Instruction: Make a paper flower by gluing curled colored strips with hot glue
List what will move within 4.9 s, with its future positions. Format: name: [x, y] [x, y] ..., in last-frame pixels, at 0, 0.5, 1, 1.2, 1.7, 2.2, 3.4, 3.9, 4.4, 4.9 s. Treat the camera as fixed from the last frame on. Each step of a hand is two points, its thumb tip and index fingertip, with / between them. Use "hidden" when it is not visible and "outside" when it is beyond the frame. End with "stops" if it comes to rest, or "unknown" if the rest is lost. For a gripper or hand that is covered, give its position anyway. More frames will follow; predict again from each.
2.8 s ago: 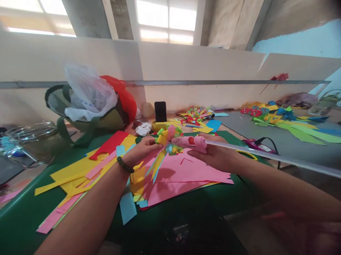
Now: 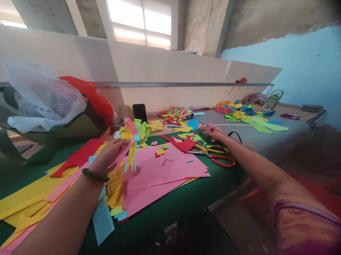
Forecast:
multicolored paper flower: [133, 133] [136, 135] [140, 137] [141, 138] [145, 144] [135, 133] [146, 144] [146, 144] [147, 145] [144, 146]
folded pink paper strip: hidden hidden [175, 136] [173, 120] [145, 140] [168, 130] [146, 138] [145, 137] [144, 138] [141, 140]
right hand: [204, 130]/[210, 137] [187, 137]/[189, 140] [172, 138]/[176, 138] [167, 126]/[172, 128] [143, 142]/[147, 147] [159, 134]/[166, 136] [144, 139]/[147, 141] [141, 139]/[147, 141] [140, 140]/[145, 141] [138, 143]/[143, 142]

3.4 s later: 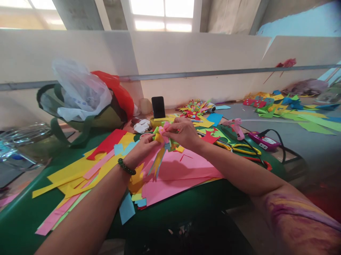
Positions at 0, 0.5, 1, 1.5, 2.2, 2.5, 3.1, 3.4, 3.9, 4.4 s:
multicolored paper flower: [164, 137] [164, 136] [164, 138] [162, 138] [160, 134] [159, 135] [162, 136] [166, 142] [169, 143] [170, 148]
folded pink paper strip: [164, 131] [163, 130] [162, 131] [159, 132] [158, 132] [156, 131] [157, 132] [164, 139] [166, 138] [167, 145]
left hand: [165, 143]/[165, 142] [165, 143]/[164, 142] [166, 141]/[163, 145] [165, 142]/[163, 143] [161, 140]/[156, 141] [158, 140]/[153, 141] [161, 141]/[156, 142] [167, 146]/[165, 144] [165, 150]/[162, 151] [165, 151]/[161, 153]
right hand: [162, 132]/[165, 134] [159, 131]/[165, 134] [158, 132]/[163, 134] [156, 135]/[161, 135] [166, 138]/[167, 140] [176, 123]/[177, 126] [189, 113]/[181, 107] [165, 143]/[160, 127] [171, 137]/[163, 126] [164, 141]/[165, 140]

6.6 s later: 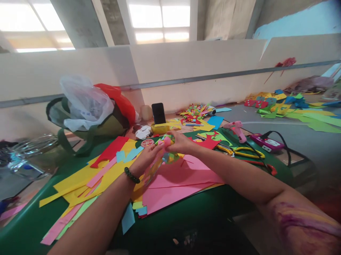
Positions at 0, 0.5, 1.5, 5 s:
multicolored paper flower: [167, 147] [171, 153] [170, 154] [161, 143]
pink hot glue gun: [236, 128] [236, 128] [236, 128] [193, 143]
folded pink paper strip: [167, 143] [168, 149] [167, 149] [155, 141]
left hand: [166, 142]/[167, 148] [168, 149]/[166, 154] [166, 152]/[165, 152] [159, 145]/[150, 148]
right hand: [167, 149]/[164, 134] [162, 139]/[162, 139] [162, 134]/[164, 133] [187, 153]/[186, 151]

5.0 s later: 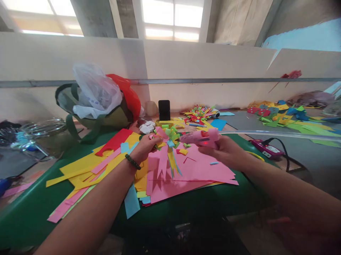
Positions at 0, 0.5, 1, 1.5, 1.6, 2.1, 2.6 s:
pink hot glue gun: [203, 138] [185, 142] [185, 140] [184, 141] [184, 141] [184, 142] [184, 146]
right hand: [194, 148]/[192, 147] [180, 150]/[182, 154] [180, 149]/[188, 155] unknown

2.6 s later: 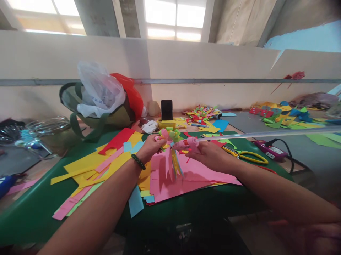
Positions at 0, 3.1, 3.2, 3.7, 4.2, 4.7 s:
multicolored paper flower: [170, 138] [167, 130] [166, 131] [149, 124] [132, 117] [140, 119]
pink hot glue gun: [188, 145] [240, 134] stops
folded pink paper strip: [165, 135] [161, 129] [161, 130] [144, 124] [127, 118] [134, 118]
left hand: [166, 143]/[163, 143] [162, 134]/[157, 134] [164, 136]/[158, 137] unknown
right hand: [184, 152]/[195, 158] [171, 134]/[169, 124] [171, 135]/[169, 124] [174, 122]/[171, 123] [161, 133]/[159, 133] [167, 129]/[166, 128]

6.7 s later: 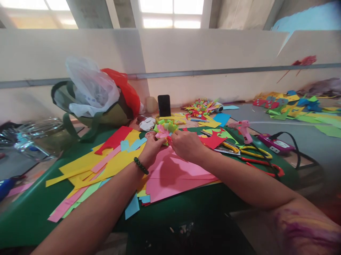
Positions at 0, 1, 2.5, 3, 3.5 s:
right hand: [174, 141]/[174, 142] [175, 136]/[169, 137] [177, 126]/[178, 118] [174, 138]/[169, 127] [171, 142]/[169, 129]

